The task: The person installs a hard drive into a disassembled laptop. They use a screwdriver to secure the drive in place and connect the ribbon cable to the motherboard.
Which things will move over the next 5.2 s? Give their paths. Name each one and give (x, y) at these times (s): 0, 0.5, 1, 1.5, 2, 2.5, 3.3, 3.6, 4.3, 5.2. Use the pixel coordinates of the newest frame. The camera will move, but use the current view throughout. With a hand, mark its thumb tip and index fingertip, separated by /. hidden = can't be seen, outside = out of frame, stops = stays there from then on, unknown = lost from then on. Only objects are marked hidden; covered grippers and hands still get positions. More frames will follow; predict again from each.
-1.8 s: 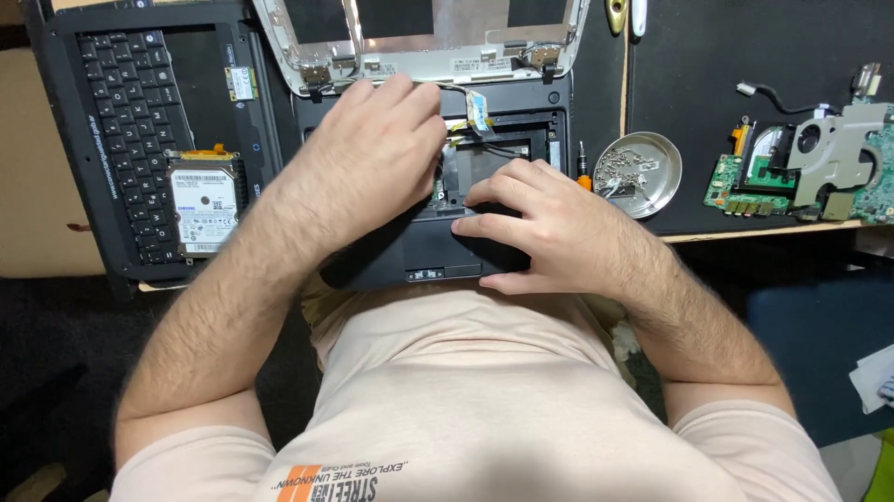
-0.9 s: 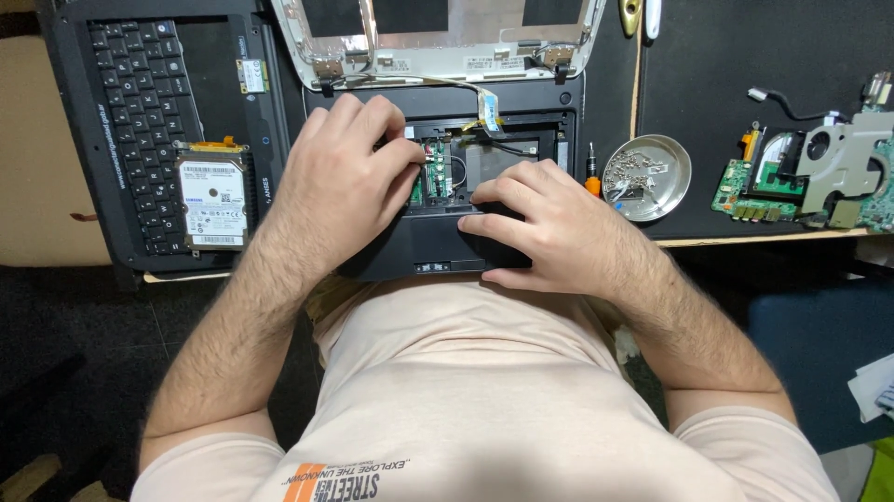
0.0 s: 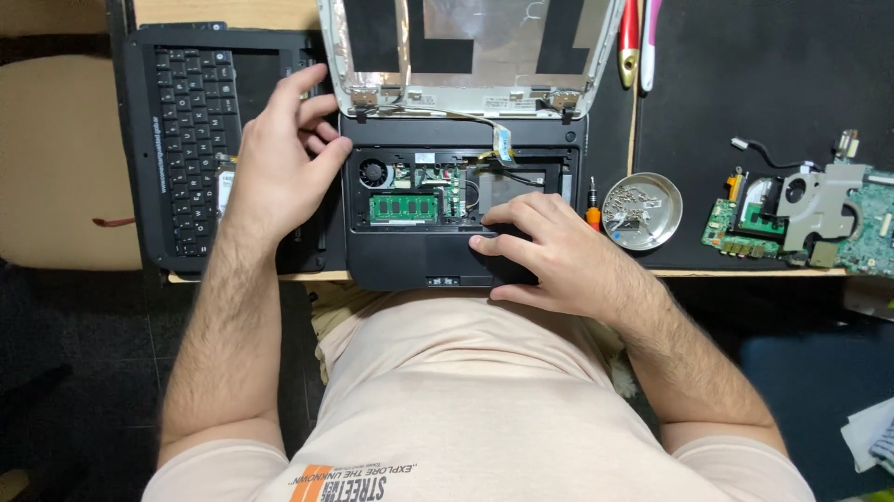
open black and silver laptop: (465, 170) (463, 169) (458, 165) (457, 164) (462, 168) (453, 162) (480, 162) (468, 152) (462, 164) (471, 163)
left hand: (343, 141)/(323, 70) (350, 139)/(343, 76) (345, 138)/(343, 71) (344, 135)/(341, 66) (342, 145)/(319, 73) (313, 146)/(274, 100) (332, 196)/(337, 149) (387, 262)/(338, 151) (350, 232)/(348, 172) (407, 309)/(346, 184)
right hand: (490, 298)/(479, 244) (489, 294)/(476, 241) (524, 252)/(571, 151) (552, 271)/(573, 154) (552, 258)/(571, 151) (585, 183)/(606, 114) (556, 269)/(574, 188) (546, 270)/(572, 182) (576, 244)/(563, 200) (564, 248)/(563, 204)

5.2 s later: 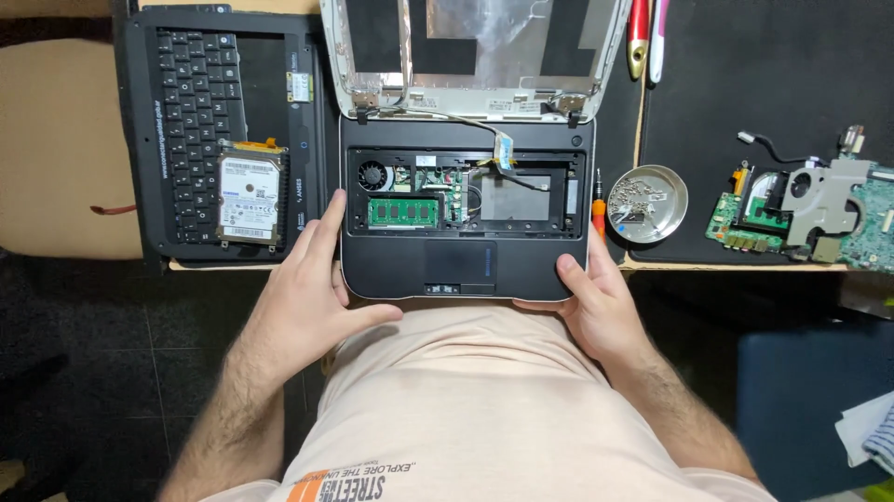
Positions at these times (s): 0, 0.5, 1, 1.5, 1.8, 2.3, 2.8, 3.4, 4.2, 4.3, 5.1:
orange-handled screwdriver: (599, 212) (599, 212) (599, 212) (599, 212) (598, 226) (616, 232) (510, 194) (505, 198) (509, 195) stops
left hand: (402, 316)/(341, 189) (402, 304)/(347, 206) (387, 289)/(342, 208) (397, 278)/(366, 207) (455, 253)/(439, 215) (467, 255)/(448, 207) (468, 257)/(450, 210) (466, 255)/(447, 211) (461, 248)/(453, 206) (461, 248)/(453, 204) (468, 255)/(454, 202)
right hand: (559, 256)/(559, 210) (535, 302)/(582, 203) (527, 289)/(572, 205) (573, 267)/(586, 245) (593, 264)/(605, 244) (663, 226)/(648, 219) (496, 196)/(523, 177) (490, 201)/(518, 181) (492, 198)/(513, 181) (492, 198)/(513, 182) (500, 189)/(519, 173)

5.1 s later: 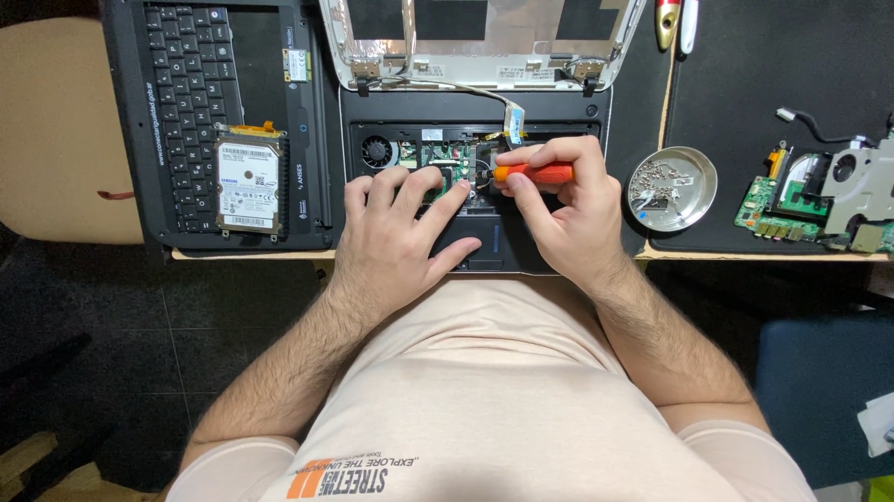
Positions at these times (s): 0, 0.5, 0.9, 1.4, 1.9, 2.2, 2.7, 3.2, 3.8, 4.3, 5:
right hand: (514, 173)/(535, 155) (508, 178)/(526, 162) (512, 175)/(531, 162) (514, 174)/(534, 160) (517, 173)/(536, 159) (518, 172)/(537, 158) (508, 179)/(533, 159) (507, 178)/(531, 164) (502, 180)/(528, 162) (509, 177)/(536, 160) (518, 182)/(557, 146)

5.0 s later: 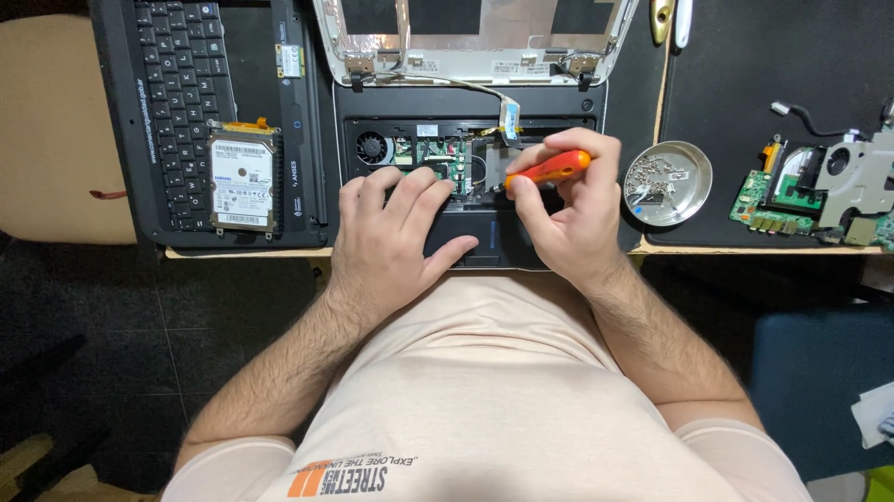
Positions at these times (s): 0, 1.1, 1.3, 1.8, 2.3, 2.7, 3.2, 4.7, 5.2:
orange-handled screwdriver: (539, 173) (519, 171) (528, 176) (556, 184) (559, 191) (556, 193) (565, 182) (532, 261) (499, 204)
small wireless card with white label: (289, 61) (289, 61) (289, 61) (289, 61) (289, 61) (289, 61) (289, 61) (461, 231) (458, 182)
left hand: (477, 242)/(449, 183) (477, 206)/(440, 161) (474, 208)/(440, 158) (402, 223)/(396, 217) (396, 226)/(392, 232) (407, 237)/(398, 231) (354, 177)/(332, 201) (451, 238)/(438, 185) (437, 201)/(419, 198)
right hand: (515, 177)/(554, 140) (504, 173)/(530, 160) (512, 175)/(546, 151) (530, 181)/(565, 135) (530, 185)/(556, 141) (527, 186)/(551, 143) (540, 183)/(553, 123) (471, 241)/(516, 260) (469, 197)/(491, 199)

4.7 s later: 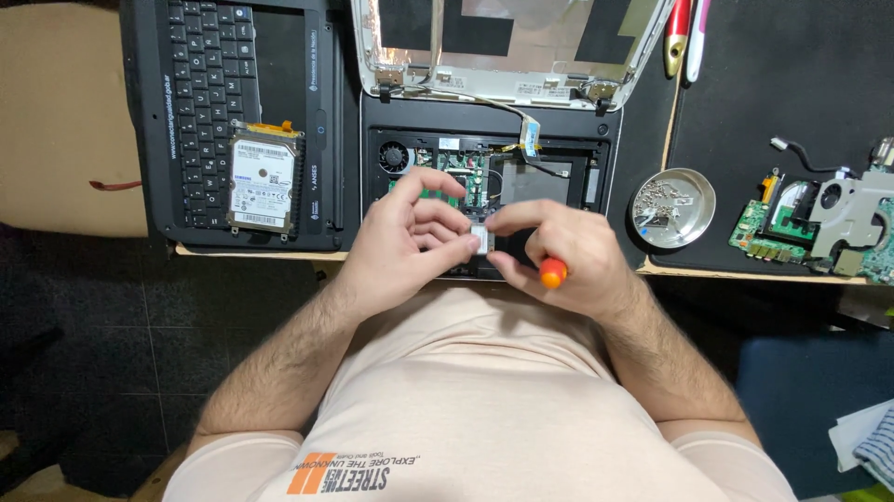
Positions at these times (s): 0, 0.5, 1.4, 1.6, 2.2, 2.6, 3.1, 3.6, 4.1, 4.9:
orange-handled screwdriver: (553, 272) (519, 216) (520, 211) (535, 219) (535, 219) (572, 279) (756, 263) (750, 222) (738, 222) (735, 217)
small wireless card with white label: (481, 240) (478, 193) (475, 191) (478, 189) (477, 186) (469, 182) (467, 179) (460, 181) stops
left hand: (471, 247)/(461, 194) (461, 209)/(444, 205) (468, 214)/(468, 190) (475, 220)/(476, 196) (480, 210)/(480, 193) (478, 211)/(485, 186) (485, 194)/(486, 188) (480, 203)/(458, 210) (477, 208)/(447, 225) (472, 202)/(455, 216)
right hand: (493, 250)/(539, 270) (489, 208)/(513, 211) (488, 213)/(511, 208) (503, 210)/(524, 214) (506, 203)/(525, 213) (544, 272)/(550, 268) (741, 248)/(745, 249) (736, 213)/(783, 205) (724, 213)/(773, 202) (719, 211)/(765, 207)

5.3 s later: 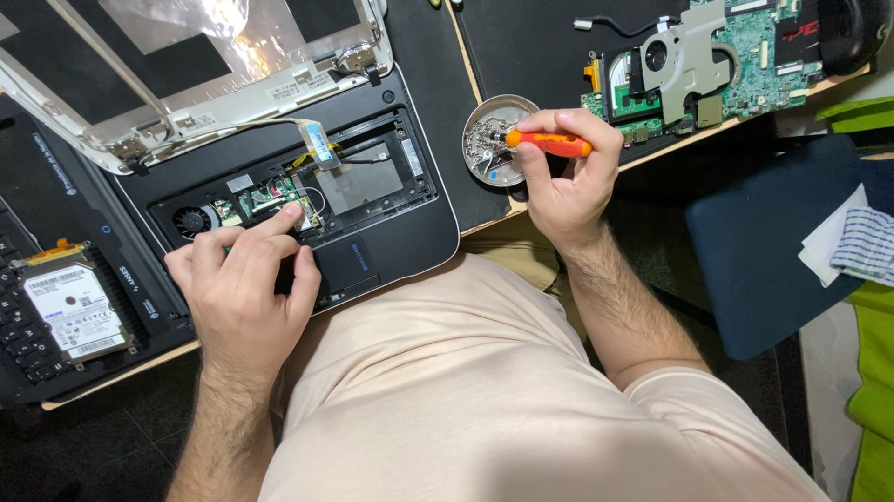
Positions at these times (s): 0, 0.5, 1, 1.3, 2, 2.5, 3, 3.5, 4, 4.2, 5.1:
orange-handled screwdriver: (541, 142) (544, 146) (540, 147) (549, 143) (563, 126) (569, 116) (358, 183) (350, 184) (350, 192) (354, 188) (351, 198)
left hand: (295, 242)/(293, 252) (285, 253)/(291, 255) (284, 253)/(292, 253) (283, 252)/(291, 253) (281, 251)/(289, 252) (288, 250)/(292, 243) (310, 238)/(287, 217) (301, 231)/(289, 228) (303, 227)/(291, 229) (318, 236)/(283, 219) (323, 252)/(306, 233)
right hand: (525, 141)/(559, 122) (531, 143)/(563, 122) (524, 143)/(555, 124) (534, 139)/(569, 116) (546, 120)/(585, 96) (549, 106)/(590, 82) (341, 190)/(356, 135) (336, 190)/(347, 137) (334, 200)/(342, 147) (337, 194)/(348, 142) (337, 201)/(338, 158)

